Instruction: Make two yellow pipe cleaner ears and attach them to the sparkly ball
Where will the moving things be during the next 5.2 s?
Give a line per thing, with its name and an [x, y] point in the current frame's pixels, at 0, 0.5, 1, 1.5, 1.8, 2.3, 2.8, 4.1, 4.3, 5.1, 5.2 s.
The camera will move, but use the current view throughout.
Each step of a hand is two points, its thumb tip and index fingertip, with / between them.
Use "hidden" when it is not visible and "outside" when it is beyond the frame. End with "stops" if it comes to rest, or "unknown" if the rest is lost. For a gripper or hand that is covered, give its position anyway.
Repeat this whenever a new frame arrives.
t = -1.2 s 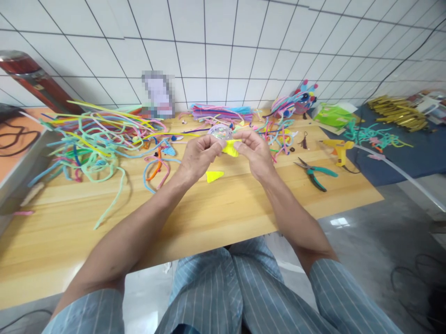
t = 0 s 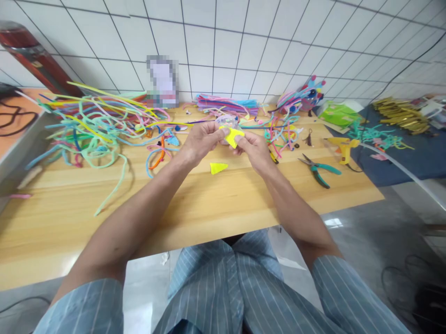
yellow triangular pipe cleaner ear: [233, 137] [233, 131] [231, 133] [227, 140] [226, 134] [224, 129] [206, 148] [214, 161] stops
yellow triangular pipe cleaner ear: [217, 168] [217, 168] [217, 168] [217, 168] [217, 168] [217, 168] [217, 164] [229, 158] [228, 160] [224, 161] [224, 161]
left hand: [237, 127]/[222, 139] [241, 137]/[226, 140] [238, 131]/[223, 142] [230, 122]/[220, 137] [231, 127]/[217, 141] [231, 128]/[215, 140] [208, 147]/[198, 158] [214, 168]/[210, 167] [212, 166]/[206, 167] [218, 158]/[209, 167] [220, 157]/[213, 167]
right hand: [233, 135]/[232, 144] [230, 139]/[231, 142] [236, 131]/[236, 141] [230, 137]/[229, 145] [234, 133]/[231, 144] [230, 136]/[232, 146] [222, 166]/[225, 165] [226, 165]/[229, 163] [226, 165]/[230, 164] unknown

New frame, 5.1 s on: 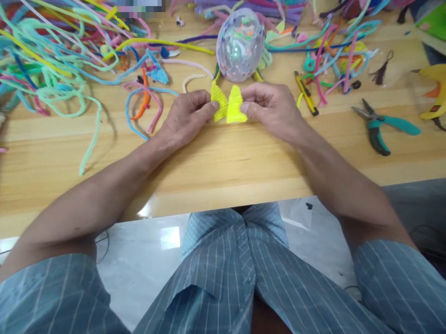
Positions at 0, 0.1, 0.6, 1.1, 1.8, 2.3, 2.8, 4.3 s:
yellow triangular pipe cleaner ear: [234, 105] [233, 106] [222, 105] [223, 105] [225, 93] [228, 94] [223, 88] [220, 106]
left hand: [225, 101]/[211, 117] [228, 100]/[217, 117] [226, 100]/[226, 107] [222, 107]/[227, 104] [224, 103]/[224, 103] [227, 102]/[230, 105] [223, 98]/[221, 98] [220, 98]/[223, 102]

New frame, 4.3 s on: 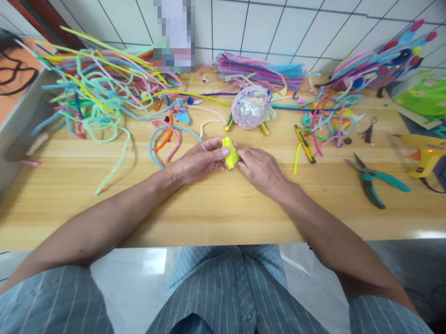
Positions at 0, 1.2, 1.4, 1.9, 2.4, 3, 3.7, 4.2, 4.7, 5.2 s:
yellow triangular pipe cleaner ear: [231, 155] [230, 157] [231, 156] [236, 149] [236, 148] [236, 150] [237, 152] [237, 148] [243, 152] [246, 148]
left hand: [233, 151]/[234, 149] [230, 151]/[230, 149] [230, 152]/[230, 146] [233, 152]/[226, 154] [234, 148]/[230, 151] [238, 151]/[229, 157] [235, 151]/[232, 160] [238, 157]/[230, 156] [231, 148]/[229, 154] [229, 152]/[222, 153]
right hand: [236, 161]/[232, 161] [231, 160]/[232, 159] [232, 159]/[233, 159] [239, 157]/[233, 147] [240, 153]/[235, 147] [240, 154]/[235, 146] [237, 158]/[235, 143] [232, 158]/[236, 147] [243, 157]/[238, 150] [242, 150]/[247, 148]

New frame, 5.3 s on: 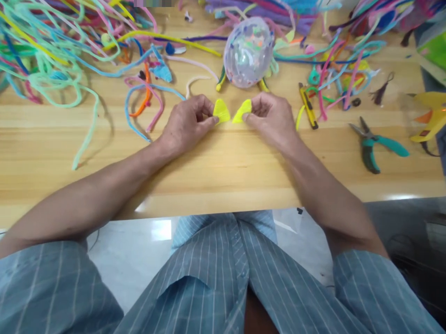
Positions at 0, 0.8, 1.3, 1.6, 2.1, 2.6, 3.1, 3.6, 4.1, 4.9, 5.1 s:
yellow triangular pipe cleaner ear: [222, 110] [220, 110] [215, 110] [216, 115] [218, 111] [216, 107] stops
left hand: [225, 120]/[213, 118] [225, 119]/[210, 115] [220, 118]/[206, 117] [230, 121]/[208, 119] [228, 116]/[209, 104] [220, 116]/[206, 115] [220, 115]/[206, 113] [214, 114]/[204, 112] [213, 115]/[205, 113] [216, 116]/[205, 114] [218, 117]/[207, 114]
right hand: [236, 114]/[245, 112] [234, 114]/[248, 112] [233, 115]/[243, 110] [239, 125]/[232, 119] [241, 117]/[246, 118] [243, 114]/[247, 117] [243, 111]/[247, 113] stops

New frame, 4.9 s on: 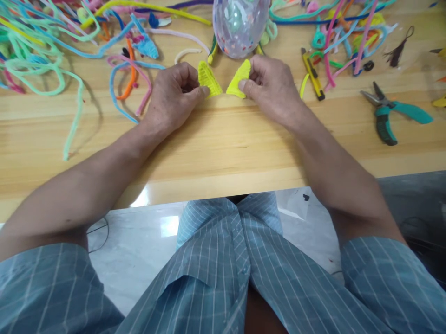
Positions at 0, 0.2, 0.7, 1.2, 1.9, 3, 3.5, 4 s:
yellow triangular pipe cleaner ear: [208, 80] [208, 80] [211, 83] [210, 88] [210, 88] [210, 88] [209, 96] [213, 85]
yellow triangular pipe cleaner ear: [239, 81] [239, 81] [238, 81] [236, 86] [238, 86] [242, 88] [231, 91] [237, 82]
left hand: [210, 93]/[198, 92] [212, 93]/[199, 91] [208, 99]/[205, 91] [196, 75]/[202, 90] [199, 78]/[202, 88] [201, 72]/[199, 91] [207, 98]/[211, 83] [214, 100]/[216, 80]
right hand: [241, 86]/[246, 85] [242, 86]/[247, 85] [240, 87]/[246, 86] [240, 75]/[250, 91] [228, 64]/[243, 88] [241, 88]/[235, 83] [232, 96]/[230, 91] [240, 84]/[247, 84]

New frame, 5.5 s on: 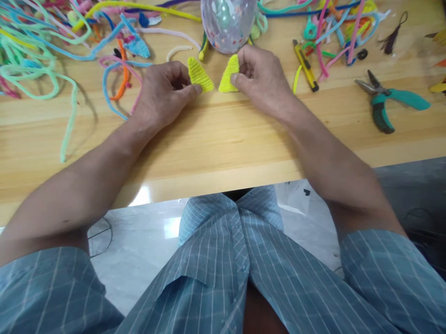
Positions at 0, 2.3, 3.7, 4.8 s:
yellow triangular pipe cleaner ear: [229, 76] [233, 67] [243, 76] [223, 70]
left hand: [200, 92]/[195, 89] [206, 89]/[187, 84] [208, 85]/[192, 92] [212, 78]/[207, 80]
right hand: [230, 85]/[236, 79] [237, 71]/[239, 65] [237, 74]/[239, 66] [224, 89]/[215, 64]

